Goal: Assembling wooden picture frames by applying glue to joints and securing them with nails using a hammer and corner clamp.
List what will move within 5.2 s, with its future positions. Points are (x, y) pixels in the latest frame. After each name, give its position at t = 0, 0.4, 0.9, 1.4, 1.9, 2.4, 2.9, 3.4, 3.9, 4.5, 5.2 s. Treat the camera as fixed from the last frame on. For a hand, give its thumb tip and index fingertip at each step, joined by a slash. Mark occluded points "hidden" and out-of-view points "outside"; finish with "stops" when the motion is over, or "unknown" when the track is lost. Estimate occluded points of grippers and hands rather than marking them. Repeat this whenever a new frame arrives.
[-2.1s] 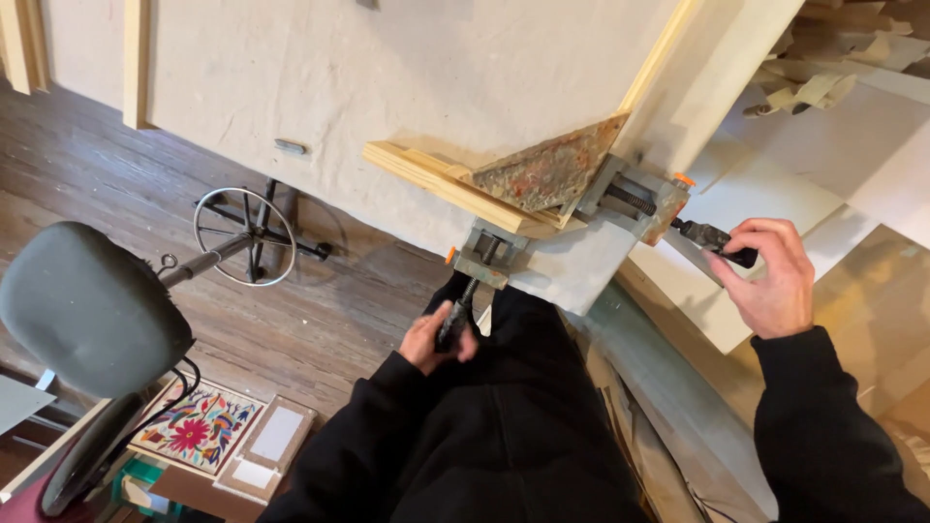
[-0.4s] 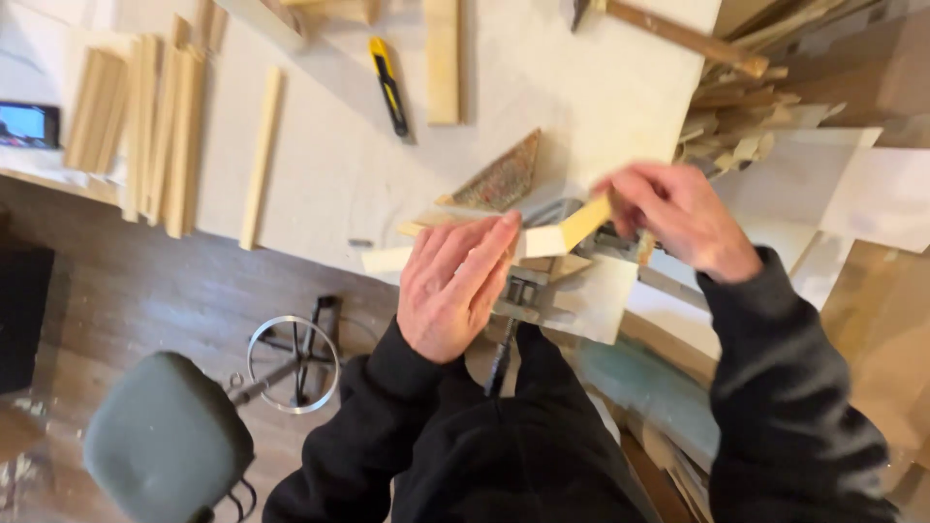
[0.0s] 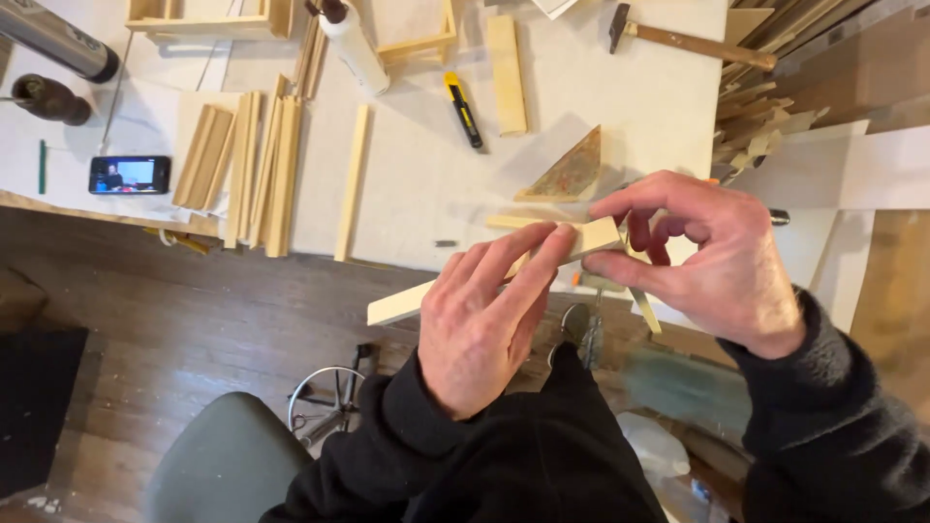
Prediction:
L-shaped joined wooden frame piece: (487, 273) (382, 334) (338, 365) (398, 363) (290, 297) (350, 214) (365, 186) stops
yellow and black utility knife: (464, 110) (464, 110) (464, 110) (464, 110) (464, 110) (464, 110) (464, 110) (464, 110) (464, 110) (464, 110) (681, 269)
left hand: (544, 284)/(565, 225) (451, 345)/(446, 298) (424, 367)/(419, 320) (486, 348)/(478, 303) (277, 391)/(253, 384) (343, 294)/(330, 288) (360, 289)/(348, 277) (458, 284)/(468, 250) (481, 284)/(496, 259) (487, 171)/(511, 151) (645, 318)/(637, 273)
right hand: (593, 273)/(593, 218) (508, 325)/(498, 279) (491, 407)/(524, 300) (544, 396)/(576, 311) (604, 346)/(607, 333) (550, 340)/(558, 360) (470, 328)/(473, 317) (470, 319)/(467, 302) (509, 330)/(505, 279) (592, 320)/(586, 328) (643, 314)/(645, 283)

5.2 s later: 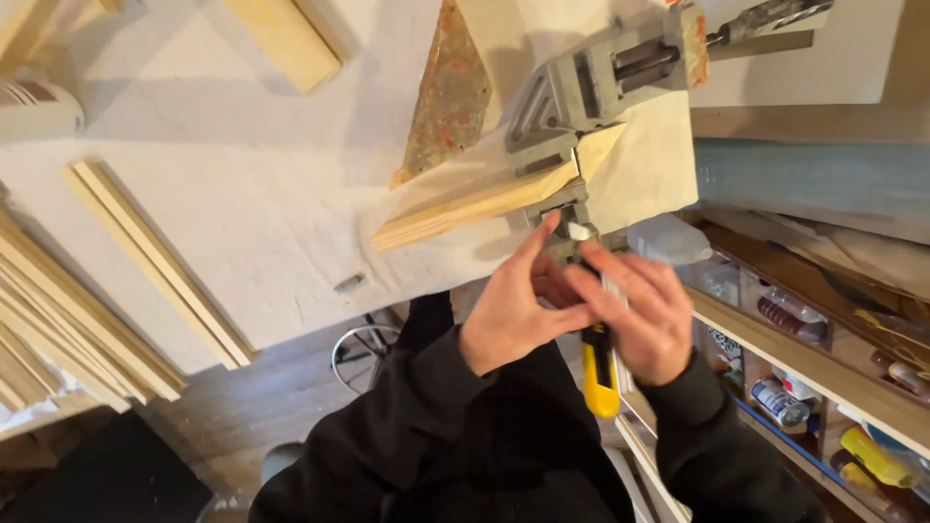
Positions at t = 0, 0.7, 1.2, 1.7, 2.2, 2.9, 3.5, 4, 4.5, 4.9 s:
yellow and black utility knife: (597, 346) (646, 256) (671, 237) (674, 216) (684, 228) (654, 384) (296, 290) (193, 37) (153, 86) (153, 86)
long wooden moulding strip: (46, 351) (46, 351) (46, 351) (46, 351) (46, 351) (46, 351) (46, 351) (46, 351) (46, 351) (32, 338)
left hand: (592, 318)/(559, 215) (532, 216)/(546, 175) (535, 213)/(548, 170) (531, 215)/(549, 173) (539, 216)/(554, 175) (542, 357)/(537, 346) (247, 473)/(283, 476) (145, 469)/(143, 472) (90, 344)/(81, 347) (85, 346)/(49, 343)
right hand: (590, 297)/(570, 267) (611, 204)/(603, 178) (622, 191)/(616, 174) (619, 182)/(622, 166) (632, 180)/(628, 168) (586, 335)/(592, 315) (307, 258)/(316, 257) (249, 62)/(222, 4) (184, 227)/(172, 191) (134, 346)/(136, 324)

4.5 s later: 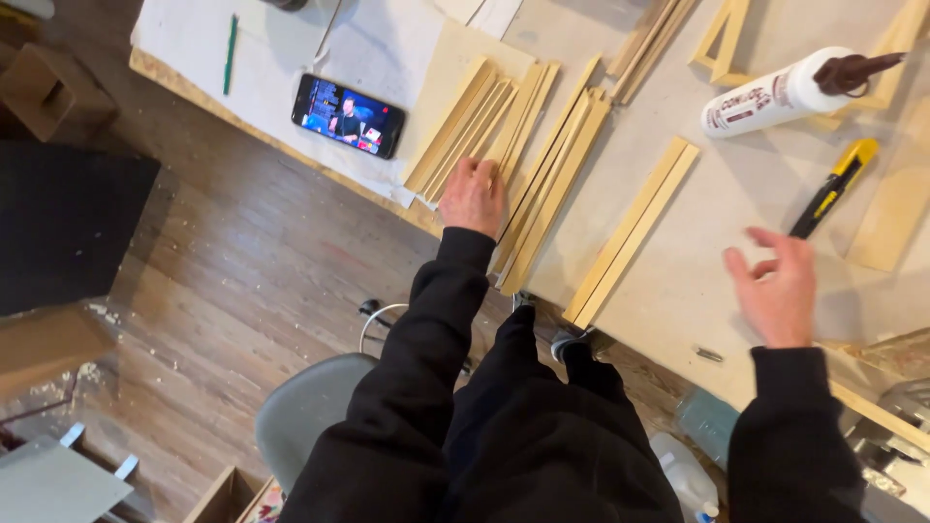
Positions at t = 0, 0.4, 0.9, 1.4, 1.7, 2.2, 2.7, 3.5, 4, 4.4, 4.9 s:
long wooden moulding strip: (509, 138) (506, 144) (593, 193) (526, 223) (534, 236) (453, 180) (427, 113) (558, 241) (645, 386) (646, 417) (737, 428)
short wooden moulding strip: (449, 126) (449, 126) (449, 126) (449, 126) (449, 126) (452, 111) (455, 94) (661, 292) (696, 382) (698, 411) (788, 426)
left hand: (499, 178)/(492, 172) (500, 178)/(492, 150) (559, 254)/(564, 220) (511, 236)/(506, 220) (489, 222)/(499, 214) (473, 174)/(456, 166) (447, 110)/(428, 115) (583, 251)/(591, 211) (618, 403)/(677, 353) (647, 449)/(692, 385) (737, 443)/(819, 431)
right hand: (731, 254)/(753, 234) (628, 268)/(629, 251) (590, 229)/(583, 218) (534, 280)/(556, 252) (531, 282)/(541, 263) (514, 297)/(513, 280) (535, 307)/(532, 291) (671, 350)/(684, 332) (729, 390)/(733, 367) (731, 409)/(737, 383) (843, 426)/(859, 401)

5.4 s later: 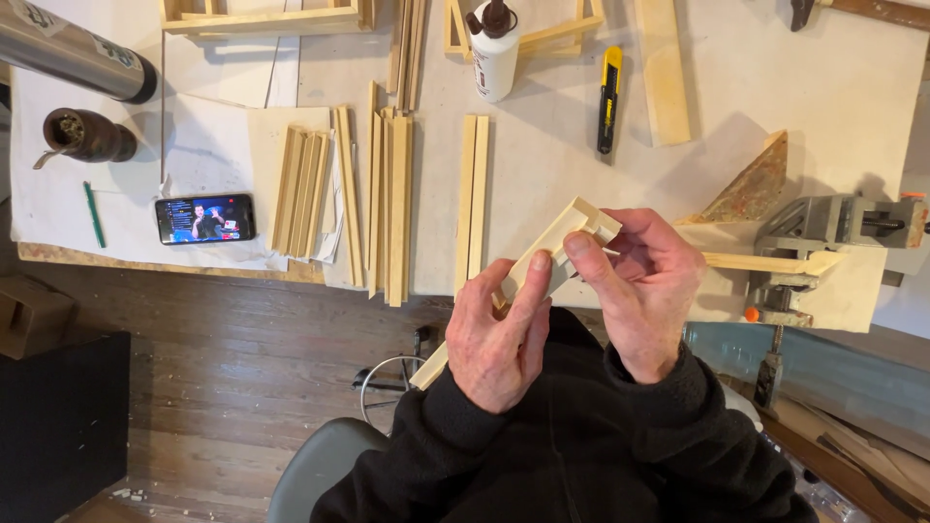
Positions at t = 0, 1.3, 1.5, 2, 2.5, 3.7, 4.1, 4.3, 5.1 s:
white glue bottle with brown nozzle: (494, 54) (494, 54) (479, 64) (579, 77) (742, 147) (716, 180) (708, 181) (711, 168) (585, 54)
long wooden moulding strip: (501, 288) (417, 313) (384, 375) (366, 363) (401, 339) (394, 348) (391, 349) (391, 348) (357, 378)
short wooden moulding strip: (559, 266) (450, 276) (411, 334) (395, 333) (449, 346) (451, 358) (450, 356) (450, 356) (404, 369)
left hand: (543, 304)/(543, 255) (456, 298)/(435, 258) (425, 349)/(398, 313) (414, 345)/(389, 307) (451, 355)/(450, 312) (448, 363)/(451, 321) (448, 362)/(451, 319) (449, 363)/(450, 321) (409, 386)/(402, 339)
right hand: (577, 240)/(590, 212) (549, 84)/(471, 90) (508, 71)/(451, 55) (616, 64)/(601, 21) (821, 186)/(761, 80) (782, 192)/(776, 131) (784, 190)/(777, 118) (785, 174)/(784, 104) (579, 56)/outside

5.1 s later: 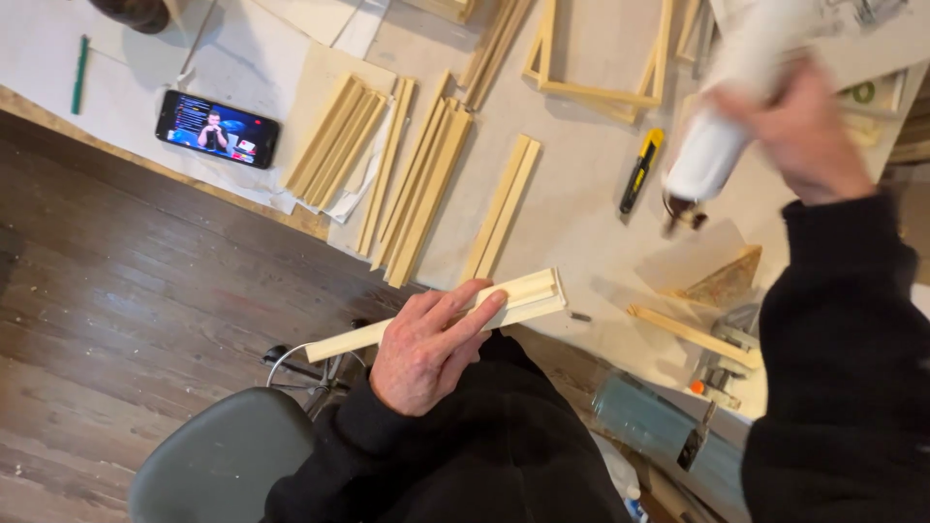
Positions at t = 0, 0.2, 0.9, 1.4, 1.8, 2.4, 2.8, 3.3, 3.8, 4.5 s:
white glue bottle with brown nozzle: (734, 109) (623, 106) (592, 73) stops
long wooden moulding strip: (432, 317) (400, 328) (414, 290) (482, 283) (499, 284) (496, 289) (494, 284) (484, 281) (489, 285) (506, 292)
short wooden moulding strip: (501, 317) (471, 321) (481, 291) (546, 315) (559, 322) (558, 331) (558, 321) (560, 304) (559, 310) (571, 324)
left hand: (474, 341)/(497, 292) (449, 341)/(462, 291) (456, 314)/(474, 262) (509, 325)/(552, 280) (525, 331)/(569, 287) (522, 340)/(565, 292) (520, 333)/(565, 286) (521, 319)/(567, 272) (518, 328)/(564, 277) (526, 339)/(579, 291)
right hand: (725, 109)/(748, 44) (600, 135)/(611, 89) (554, 170)/(534, 147) (651, 319)/(631, 282) (675, 383)/(642, 346) (659, 332)/(638, 296) (669, 359)/(645, 324) (628, 351)/(617, 310) (689, 363)/(663, 296) (746, 368)/(657, 305)

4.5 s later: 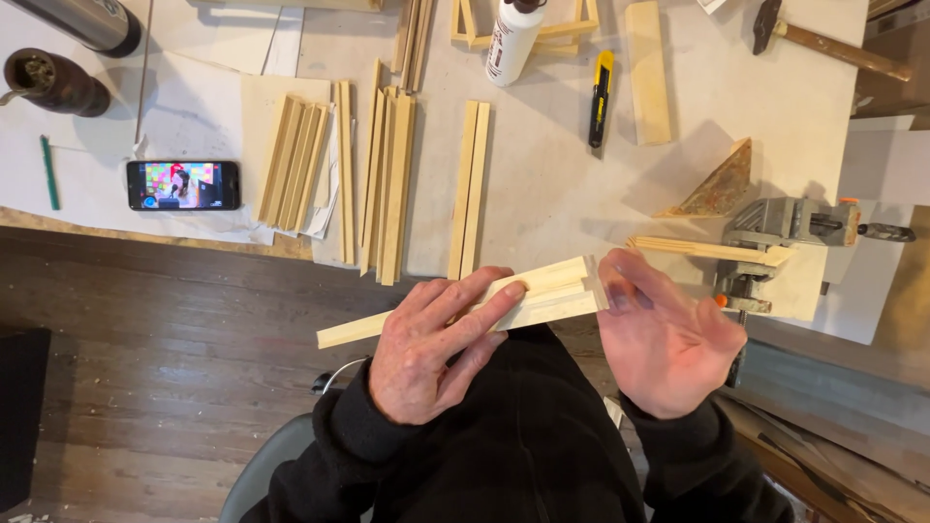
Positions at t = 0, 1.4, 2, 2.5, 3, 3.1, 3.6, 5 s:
rusty triangular plate: (718, 187) (718, 187) (718, 187) (718, 187) (718, 187) (718, 187) (773, 204) (766, 214)
long wooden moulding strip: (452, 304) (521, 292) (775, 312) (797, 170) (779, 169) (781, 168) stops
short wooden moulding strip: (532, 309) (561, 307) (731, 339) (717, 254) (721, 248) stops
left hand: (491, 341)/(516, 281) (539, 330)/(580, 299) (789, 374)/(817, 360) (737, 253)/(741, 235) (736, 241)/(734, 230) (729, 215)/(734, 201) (751, 209)/(755, 183) (753, 217)/(757, 191)
right hand: (716, 295)/(615, 261) (579, 338)/(557, 336) (768, 306)/(730, 271) (792, 167)/(805, 141) (773, 164)/(787, 137) (773, 165)/(793, 139) (779, 187)/(788, 164) (784, 180)/(791, 155)

